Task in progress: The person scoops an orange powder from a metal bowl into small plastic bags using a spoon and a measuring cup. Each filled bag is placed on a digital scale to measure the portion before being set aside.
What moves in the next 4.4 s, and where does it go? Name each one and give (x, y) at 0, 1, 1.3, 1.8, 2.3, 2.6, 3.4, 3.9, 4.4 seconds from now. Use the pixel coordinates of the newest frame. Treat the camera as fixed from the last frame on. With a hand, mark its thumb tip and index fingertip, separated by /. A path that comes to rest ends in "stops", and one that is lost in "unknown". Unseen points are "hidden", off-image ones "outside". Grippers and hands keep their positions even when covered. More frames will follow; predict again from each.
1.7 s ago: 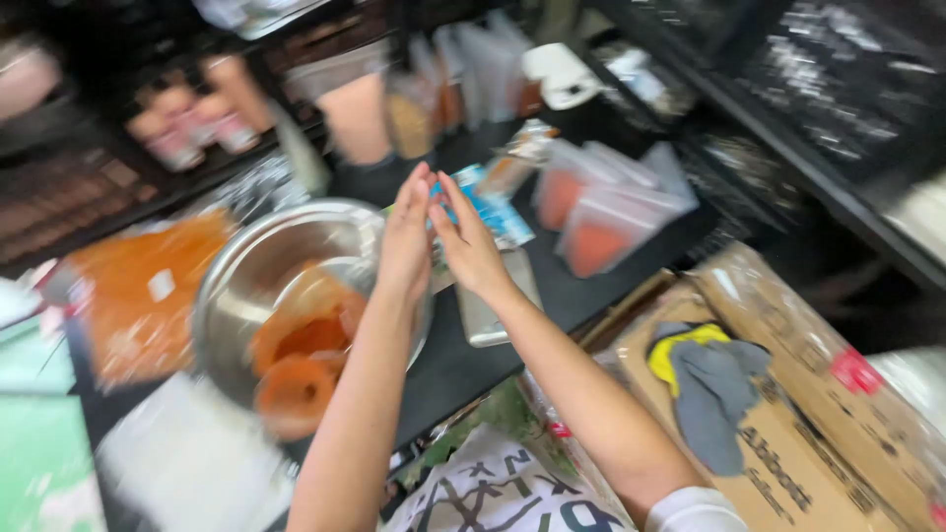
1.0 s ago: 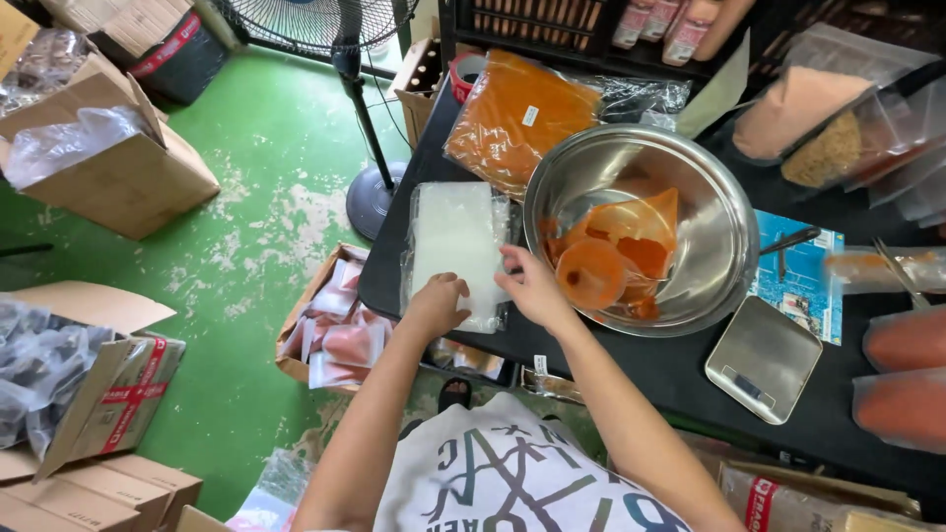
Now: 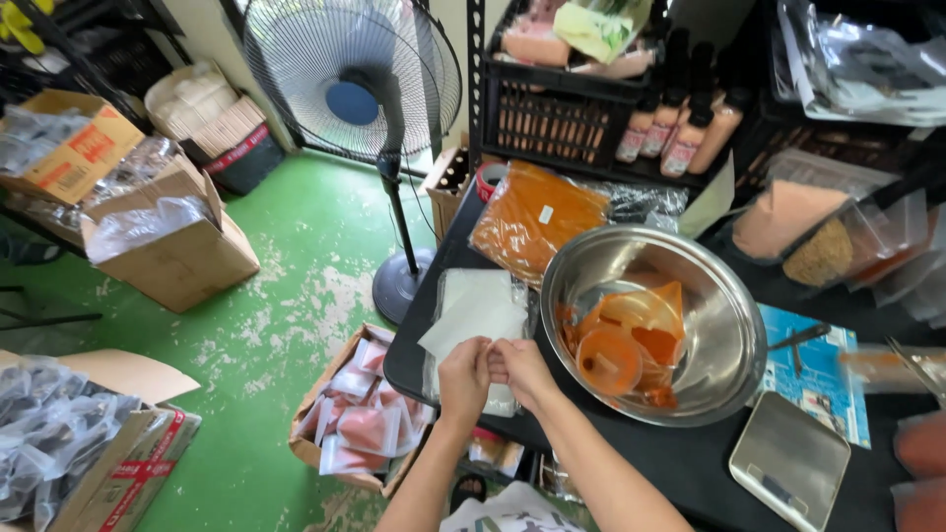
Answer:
translucent plastic pouch: (473, 318) (601, 263) (775, 269) outside (943, 463) (842, 394) (618, 304) (684, 343) (667, 307)
left hand: (485, 344)/(490, 345) (587, 280)/(590, 275) (726, 270)/(715, 271) outside (850, 373)/(837, 355) (752, 311)/(756, 311) (556, 273)/(556, 267) (584, 275)/(595, 287) (714, 395)/(793, 332)
right hand: (490, 345)/(480, 352) (577, 292)/(573, 304) (731, 295)/(732, 296) outside (933, 527)/outside (834, 454)/(881, 416) (628, 345)/(633, 310) (714, 389)/(729, 361) (731, 366)/(744, 354)

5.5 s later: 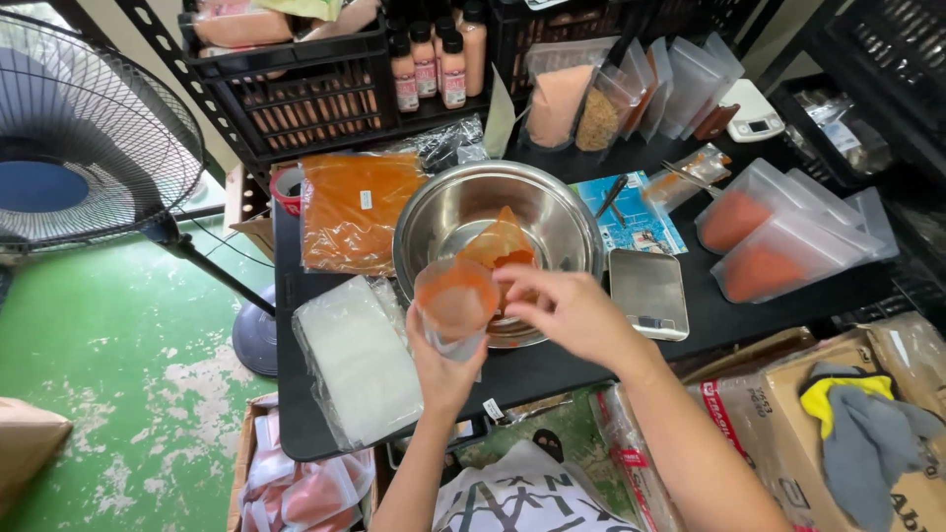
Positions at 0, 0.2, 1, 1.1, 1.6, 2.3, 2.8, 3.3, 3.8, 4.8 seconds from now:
translucent plastic pouch: (458, 346) (450, 351) (448, 359) (449, 358) (453, 360) (488, 355) (491, 376) (491, 390) (489, 393) (479, 394)
orange-stained plastic funnel cup: (455, 297) (441, 306) (419, 317) (418, 316) (426, 317) (472, 312) (481, 334) (481, 347) (480, 350) (464, 353)
metal spoon: hidden (541, 272) (498, 268) (497, 268) (521, 266) (567, 230) (550, 307) (552, 332) (532, 361) (534, 278)
left hand: (488, 341)/(412, 301) (481, 342)/(404, 313) (469, 341)/(396, 324) (469, 342)/(395, 324) (474, 343)/(403, 326) (514, 341)/(442, 317) (510, 358)/(441, 334) (510, 366)/(440, 343) (511, 371)/(441, 349) (504, 371)/(426, 347)
right hand: (508, 311)/(492, 278) (537, 279)/(538, 266) (503, 261)/(496, 260) (503, 259)/(496, 260) (567, 254)/(556, 249) (629, 211)/(616, 210) (610, 298)/(591, 293) (606, 337)/(583, 335) (583, 380)/(567, 371) (560, 260)/(551, 262)

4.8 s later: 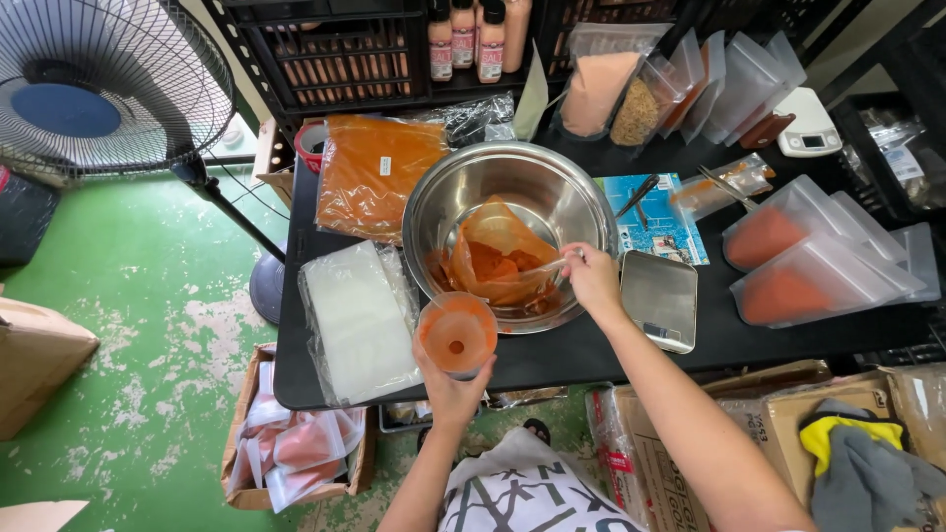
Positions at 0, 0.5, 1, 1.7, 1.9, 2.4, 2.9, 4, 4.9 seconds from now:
translucent plastic pouch: (463, 375) (468, 364) (474, 352) (474, 363) (475, 369) (477, 369) (476, 365) (470, 374) (474, 366)
orange-stained plastic funnel cup: (457, 332) (462, 321) (466, 310) (474, 320) (474, 326) (476, 324) (477, 320) (467, 330) (471, 323)
metal spoon: (540, 269) (551, 238) (559, 221) (523, 308) (519, 321) (511, 349) (507, 347) (525, 256) (570, 226)
left hand: (492, 357)/(417, 321) (494, 349)/(423, 313) (499, 341)/(429, 304) (502, 349)/(433, 313) (502, 350)/(436, 314) (503, 351)/(436, 316) (504, 350)/(438, 312) (497, 353)/(431, 317) (502, 349)/(437, 311)
right hand: (569, 255)/(560, 255) (604, 226)/(592, 223) (626, 197)/(612, 193) (564, 302)/(543, 306) (556, 333)/(536, 332) (552, 362)/(532, 365) (547, 367)/(530, 371) (533, 251)/(528, 250) (636, 213)/(625, 206)

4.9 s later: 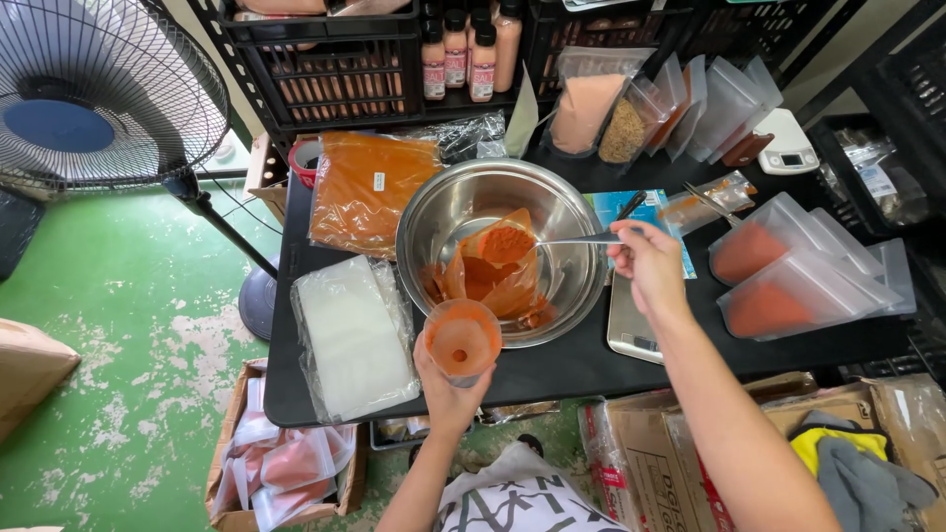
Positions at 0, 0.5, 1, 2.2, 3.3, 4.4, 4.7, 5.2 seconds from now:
translucent plastic pouch: (464, 381) (469, 381) (468, 387) (470, 386) (470, 382) (470, 391) (470, 391) (507, 388)
orange-stained plastic funnel cup: (461, 338) (469, 338) (468, 345) (470, 343) (471, 338) (470, 346) (472, 346) (526, 338)
metal spoon: (559, 242) (523, 323) (520, 337) (517, 268) (551, 257) (512, 381) (511, 373) (606, 342)
left hand: (492, 365)/(427, 327) (493, 365)/(428, 326) (492, 369)/(430, 330) (494, 369)/(427, 333) (495, 368)/(426, 328) (495, 372)/(430, 335) (494, 375)/(432, 336) (532, 381)/(507, 321)
right hand: (622, 230)/(611, 223) (570, 313)/(553, 309) (579, 332)/(559, 334) (529, 256)/(524, 250) (624, 252)/(614, 244) (568, 408)/(550, 401) (566, 401)/(547, 394) (702, 350)/(685, 344)

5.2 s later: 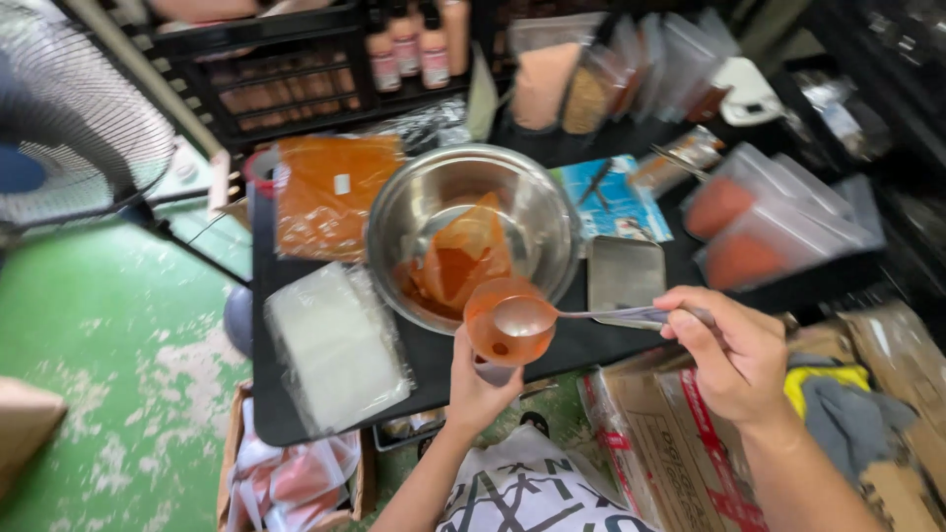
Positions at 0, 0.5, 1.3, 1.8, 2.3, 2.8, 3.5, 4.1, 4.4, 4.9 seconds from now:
translucent plastic pouch: (497, 372) (644, 256) (649, 248) stops
orange-stained plastic funnel cup: (508, 321) (672, 215) (705, 185) (712, 186) (603, 126) (397, 169) (418, 153) (597, 109) (698, 162) (706, 181)
metal spoon: (584, 315) (761, 236) (802, 202) (802, 206) (692, 224) (469, 246) (512, 251) (716, 190) (835, 159) (785, 196)
left hand: (520, 363)/(486, 307) (672, 256)/(648, 197) (697, 226)/(681, 122) (705, 226)/(691, 122) (611, 164)/(551, 77) (424, 209)/(323, 140) (440, 193)/(348, 119) (602, 151)/(539, 65) (697, 196)/(672, 101) (692, 220)/(687, 117)
right hand: (678, 310)/(661, 307) (803, 258)/(784, 248) (846, 223)/(825, 211) (860, 231)/(843, 222) (792, 232)/(784, 222) (470, 247)/(468, 240) (569, 251)/(558, 243) (860, 184)/(844, 173) outside (859, 211)/(849, 198)

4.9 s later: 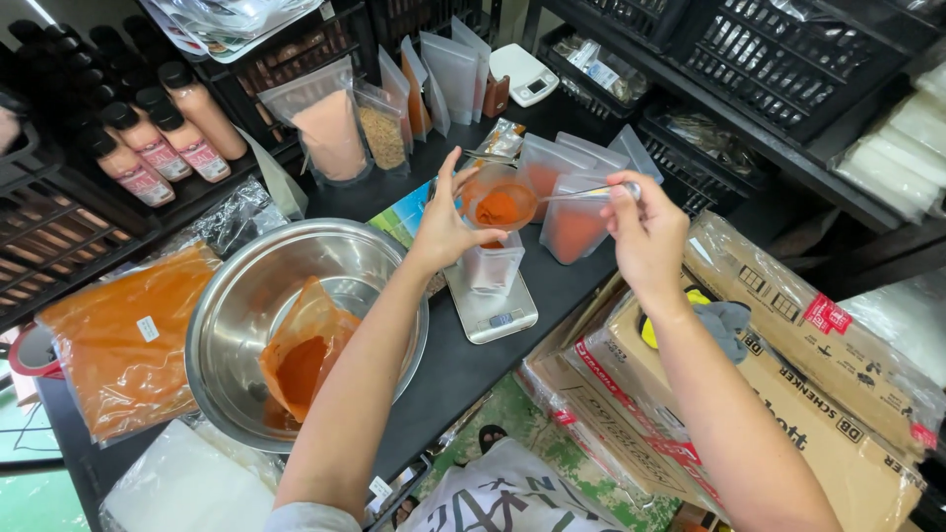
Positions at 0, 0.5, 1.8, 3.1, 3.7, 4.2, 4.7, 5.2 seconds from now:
right hand: (618, 190)/(606, 182) (644, 188)/(629, 179) (648, 193)/(630, 185) (642, 198)/(626, 191) (643, 199)/(626, 189) (635, 204)/(618, 194) (646, 200)/(630, 191) (645, 201)/(629, 193)

